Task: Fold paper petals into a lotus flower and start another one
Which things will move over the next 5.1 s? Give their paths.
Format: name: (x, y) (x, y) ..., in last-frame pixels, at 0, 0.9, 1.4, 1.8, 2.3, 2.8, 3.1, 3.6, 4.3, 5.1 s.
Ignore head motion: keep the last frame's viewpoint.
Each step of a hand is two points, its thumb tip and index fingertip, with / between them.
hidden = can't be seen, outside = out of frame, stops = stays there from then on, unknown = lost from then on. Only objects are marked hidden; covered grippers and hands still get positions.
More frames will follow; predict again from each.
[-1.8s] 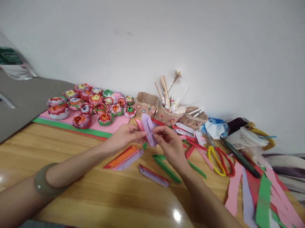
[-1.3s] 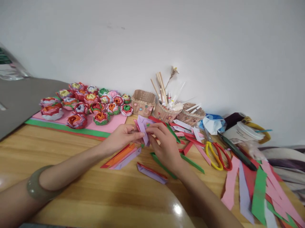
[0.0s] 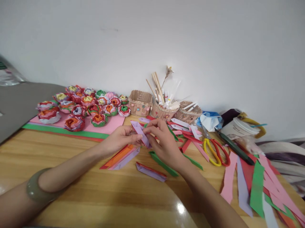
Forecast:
purple, pink and red folded petal stack: (141, 134) (138, 128) (141, 131) (140, 132) (137, 129) (137, 129) (136, 128) (135, 127) (142, 135) (140, 137)
pale lilac folded paper petal: (194, 132) (194, 132) (194, 132) (194, 132) (194, 132) (195, 132) (197, 132) (204, 127) (155, 137) (140, 138)
left hand: (144, 136)/(147, 138) (142, 132)/(145, 135) (143, 132)/(146, 135) (144, 136)/(147, 136) (142, 131)/(144, 131) (141, 129)/(143, 131) (140, 128)/(141, 130) (139, 127)/(141, 129) (144, 134)/(148, 137) (144, 137)/(146, 140)
right hand: (150, 134)/(142, 135) (145, 134)/(140, 121) (148, 131)/(148, 131) (146, 134)/(141, 135) (143, 139)/(138, 133) (196, 132)/(198, 132) (201, 127)/(202, 129) (206, 125)/(202, 128) (154, 133)/(157, 136) (141, 146)/(138, 123)

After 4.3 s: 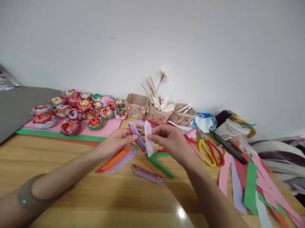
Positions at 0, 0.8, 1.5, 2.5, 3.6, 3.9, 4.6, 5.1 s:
purple, pink and red folded petal stack: (137, 137) (135, 139) (135, 143) (144, 148) (126, 139) (134, 139) (126, 141) (123, 138)
pale lilac folded paper petal: (149, 139) (133, 140) (131, 144) hidden hidden hidden hidden hidden
red and purple folded petal stack: (148, 174) (148, 174) (148, 174) (148, 174) (143, 164) (150, 156) (149, 139) (128, 137)
left hand: (139, 136)/(143, 139) (140, 139)/(141, 142) (141, 141)/(142, 145) (145, 151)/(141, 158) (135, 148)/(128, 148) (148, 148)/(146, 145) (138, 134)/(141, 131) (130, 130)/(135, 126)
right hand: (149, 135)/(152, 138) (137, 148)/(133, 126) (130, 168)/(130, 122) (150, 153)/(143, 144) (150, 163)/(147, 168) (149, 149)/(143, 156) (151, 136)/(145, 136) (130, 140)/(120, 141)

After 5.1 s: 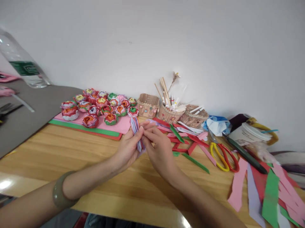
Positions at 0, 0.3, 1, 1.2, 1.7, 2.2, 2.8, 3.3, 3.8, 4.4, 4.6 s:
purple, pink and red folded petal stack: (137, 133) (135, 131) (117, 118) (117, 117) (116, 115) (114, 114) (136, 127) (149, 130) (159, 137) (159, 137) (164, 139)
orange, red and purple folded petal stack: (129, 158) (129, 158) (129, 158) (129, 158) (122, 153) (139, 129) (148, 140) (160, 137) (171, 140) stops
left hand: (144, 126)/(148, 122) (143, 122)/(148, 125) (120, 107)/(122, 110) (121, 107)/(121, 111) (121, 106)/(122, 110) (122, 104)/(123, 111) (152, 130)/(143, 136) (162, 128)/(162, 131) (173, 138)/(171, 137) (174, 138)/(171, 137) (178, 142)/(171, 143)
right hand: (143, 135)/(135, 135) (141, 136)/(132, 134) (136, 153)/(131, 153) (132, 152)/(133, 155) (129, 147)/(128, 151) (141, 132)/(139, 134) (147, 136)/(145, 140) (151, 157)/(156, 141) (160, 163)/(175, 120) (164, 150)/(172, 120) (172, 135)/(167, 133)

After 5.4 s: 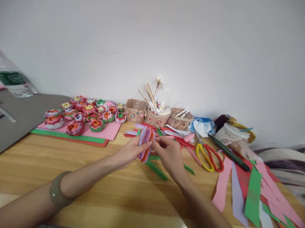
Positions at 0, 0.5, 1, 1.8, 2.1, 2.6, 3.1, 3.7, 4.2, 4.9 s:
purple, pink and red folded petal stack: (145, 143) (146, 146) (145, 146) (143, 146) (142, 144) (140, 150) (131, 159) (129, 159) (124, 159) (131, 145)
left hand: (155, 141)/(158, 139) (158, 155)/(161, 148) (153, 154)/(159, 140) unknown
right hand: (151, 140)/(150, 145) (146, 145)/(143, 146) (147, 148)/(144, 148) (149, 146)/(149, 147) (141, 146)/(144, 150) (139, 152)/(136, 139) (136, 160)/(132, 158) (140, 162)/(131, 152) (139, 162)/(129, 156) (132, 155)/(131, 161)

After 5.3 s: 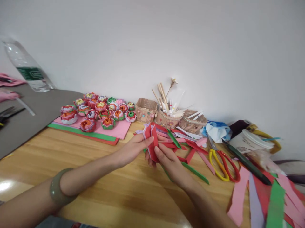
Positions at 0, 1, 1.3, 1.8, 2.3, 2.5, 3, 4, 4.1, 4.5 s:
purple, pink and red folded petal stack: (152, 143) (159, 139) (158, 138) (157, 133) (157, 136) (158, 136) (157, 135) (161, 134) (162, 135) (158, 136)
left hand: (160, 137)/(166, 144) (162, 136)/(159, 134) (161, 135)/(159, 131) (162, 135)/(163, 136) (158, 134)/(162, 133) (160, 135)/(162, 134) (159, 130)/(160, 127) (166, 130)/(170, 131) (168, 132)/(172, 133) (164, 128)/(169, 135)
right hand: (153, 146)/(149, 158) (162, 142)/(158, 131) (165, 147)/(160, 131) (165, 148)/(159, 132) (165, 144)/(161, 128) (164, 143)/(160, 132) (162, 143)/(160, 130) (160, 144)/(154, 134) (159, 145)/(151, 140) (162, 143)/(161, 152)

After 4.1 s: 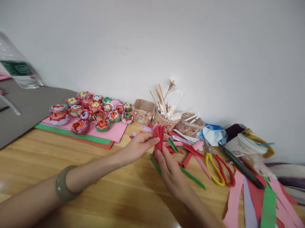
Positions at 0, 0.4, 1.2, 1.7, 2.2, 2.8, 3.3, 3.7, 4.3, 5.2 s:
purple, pink and red folded petal stack: (159, 139) (155, 140) (159, 152) (158, 152) (157, 154) (155, 140) (147, 137) (154, 140) (151, 147) (157, 155)
left hand: (165, 137)/(169, 138) (161, 133)/(166, 140) (163, 144)/(167, 154) (164, 145)/(167, 153) (166, 145)/(167, 153) (158, 134)/(163, 134) (154, 139)/(156, 135) (162, 143)/(162, 137) (151, 150)/(151, 149) (149, 160)/(148, 164)
right hand: (156, 150)/(148, 144) (159, 148)/(158, 158) (156, 177)/(165, 129) (156, 171)/(163, 131) (155, 168)/(158, 133) (164, 145)/(161, 139) (153, 150)/(149, 138) (161, 148)/(156, 139) (162, 152)/(155, 148) (158, 162)/(168, 145)

